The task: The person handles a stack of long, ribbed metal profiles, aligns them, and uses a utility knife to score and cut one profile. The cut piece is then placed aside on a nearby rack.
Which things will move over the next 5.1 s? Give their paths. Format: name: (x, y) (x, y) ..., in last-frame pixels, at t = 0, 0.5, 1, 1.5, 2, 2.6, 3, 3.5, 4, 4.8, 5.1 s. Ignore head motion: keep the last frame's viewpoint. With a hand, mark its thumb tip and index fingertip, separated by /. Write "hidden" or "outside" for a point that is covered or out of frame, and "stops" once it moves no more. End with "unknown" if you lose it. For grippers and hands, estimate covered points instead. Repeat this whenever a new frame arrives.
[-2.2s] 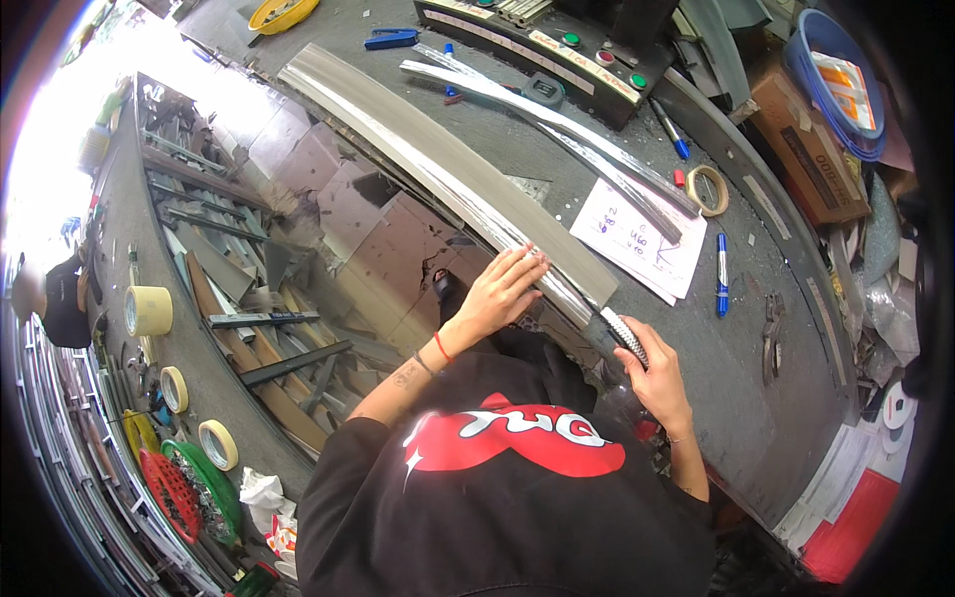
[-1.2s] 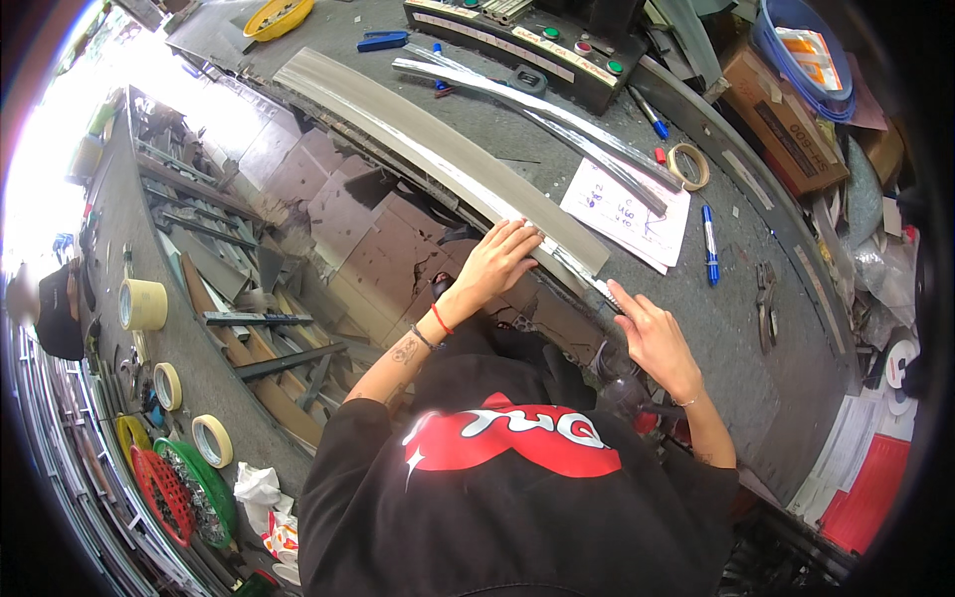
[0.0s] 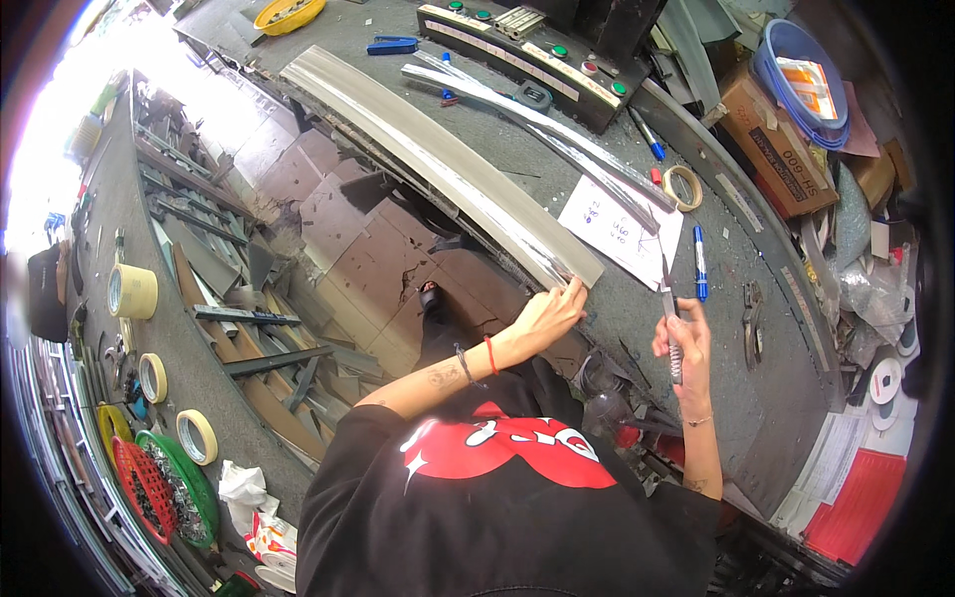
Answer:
utility knife: (671, 321) (605, 321) (603, 316) (593, 314) (541, 262) (481, 203) (428, 158) (364, 110) (324, 81) (654, 70) (832, 373)
wide gray ribbed profile: (458, 155) (461, 156) (467, 154) (470, 152) (448, 138) stops
narrow shiny gray profile strip: (446, 173) (445, 175) (446, 171) (447, 170) (431, 164) (414, 154) (402, 150) (380, 137) (383, 132) (405, 166) (571, 168)
left hand: (575, 317)/(572, 292) (569, 320)/(571, 302) (564, 330)/(578, 296) (564, 335)/(574, 311) (572, 339)/(585, 310) (526, 274)/(513, 246) (495, 241)/(491, 198) (485, 228)/(478, 184) (489, 229)/(485, 187) (428, 184)/(426, 167) (572, 192)/(576, 177)
right hand: (666, 320)/(671, 306) (605, 326)/(608, 322) (608, 324)/(600, 303) (586, 317)/(578, 293) (524, 254)/(520, 234) (470, 205)/(468, 189) (418, 160)/(418, 152) (349, 107)/(353, 108) (313, 77)/(314, 81) (650, 74)/(659, 56) (850, 364)/(847, 352)

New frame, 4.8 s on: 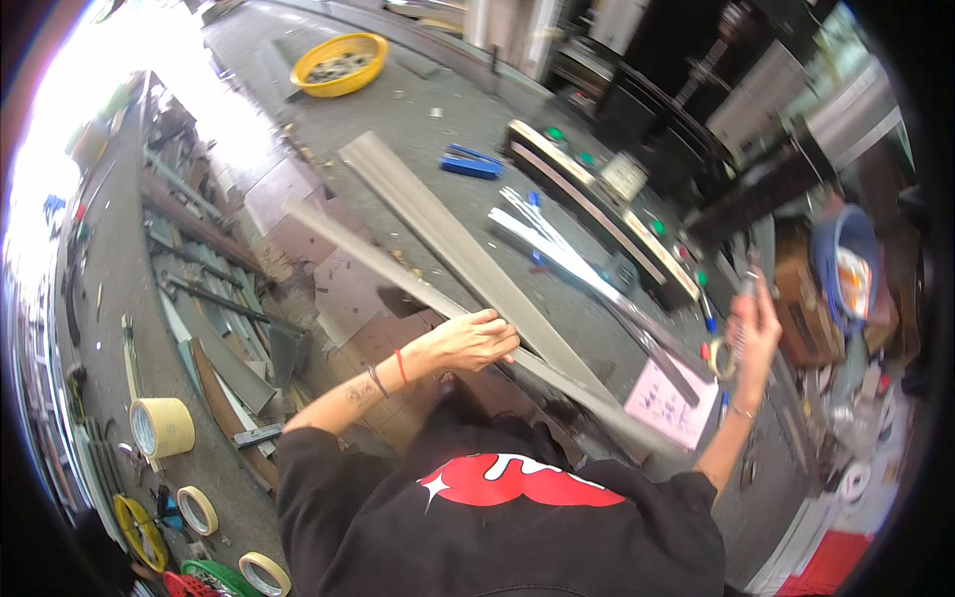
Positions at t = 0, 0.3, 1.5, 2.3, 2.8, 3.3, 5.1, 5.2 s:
utility knife: (748, 294) (804, 507) (771, 379) (423, 153) (444, 118) (442, 131) hidden hidden
wide gray ribbed profile: (486, 278) (486, 278) (354, 244) (254, 193) (253, 98) (281, 90) (257, 45) (257, 45)
narrow shiny gray profile strip: (483, 331) (638, 345) (614, 301) (614, 301) (614, 301) (614, 301) hidden hidden
left hand: (512, 362)/(511, 344) (637, 373)/(642, 357) (420, 307)/(427, 309) (270, 193)/(275, 185) (260, 93)/(270, 84) (273, 94)/(297, 72) (275, 52)/(280, 47) (275, 52)/(280, 47)
right hand: (743, 299)/(752, 272) (819, 502)/(820, 489) (762, 392)/(768, 360) (431, 175)/(437, 132) (437, 136)/(461, 114) (402, 164)/(416, 166) (435, 203)/(444, 213) (436, 204)/(445, 214)

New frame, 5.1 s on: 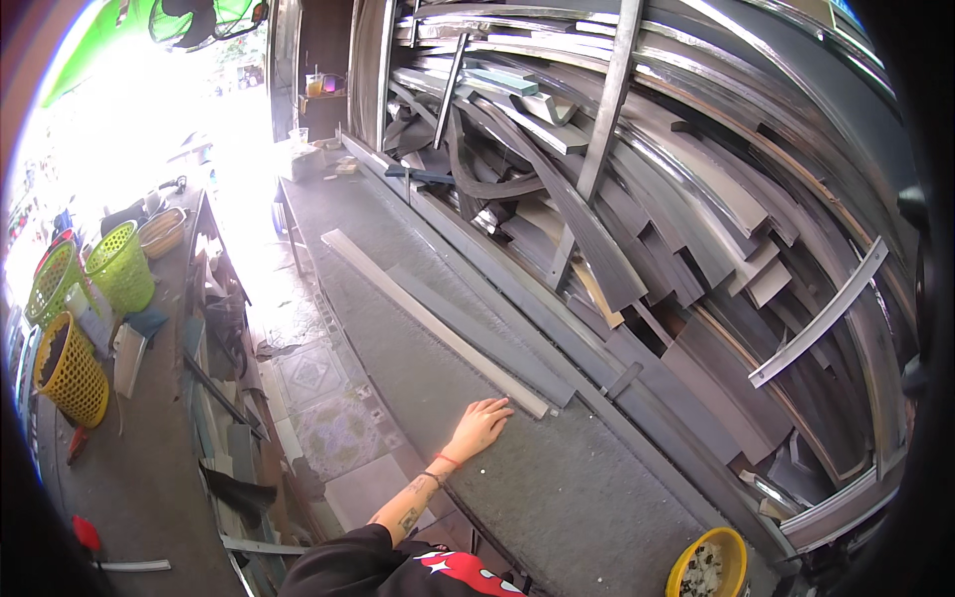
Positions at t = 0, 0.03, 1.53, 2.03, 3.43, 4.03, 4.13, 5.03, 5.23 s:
long light-blue ribbed profile: (485, 76) (485, 76) (485, 76) (485, 76) (478, 74) (558, 107) (600, 143) (500, 204) (575, 287)
left hand: (504, 421)/(510, 411) (503, 421)/(510, 411) (378, 207)/(383, 182) (440, 319)/(455, 313) (454, 355)/(466, 352) (448, 347)/(457, 343) (449, 336)/(458, 335) (456, 119)/(495, 121) (525, 184)/(548, 212)
right hand: outside outside (579, 371)/(564, 339) (556, 122)/(556, 113) (539, 96)/(553, 88) (651, 175)/(646, 146) (705, 270)/(709, 237) (549, 579)/(579, 574) outside

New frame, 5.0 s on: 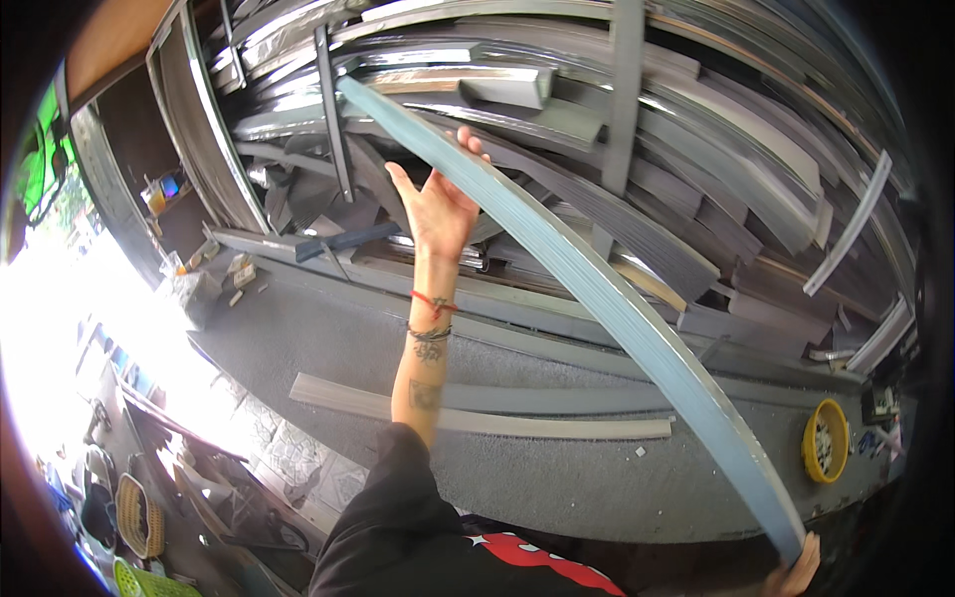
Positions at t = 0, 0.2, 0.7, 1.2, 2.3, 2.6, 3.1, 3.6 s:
long light-blue ribbed profile: (615, 303) (663, 311) (696, 576) (731, 555) (788, 503) (785, 507) (794, 502) (799, 499)
left hand: (402, 164)/(467, 140) (620, 248)/(653, 269) (705, 581)/(701, 581) (756, 574)/(766, 563) (750, 511)/(745, 496) (745, 516)/(740, 501) (745, 493)/(742, 489) (751, 485)/(747, 483)
right hand: (801, 553)/(812, 536) (809, 560)/(825, 545) outside (788, 560)/(796, 559) (813, 370)/(812, 370) (819, 338)/(813, 347) (827, 361)/(825, 365) unknown

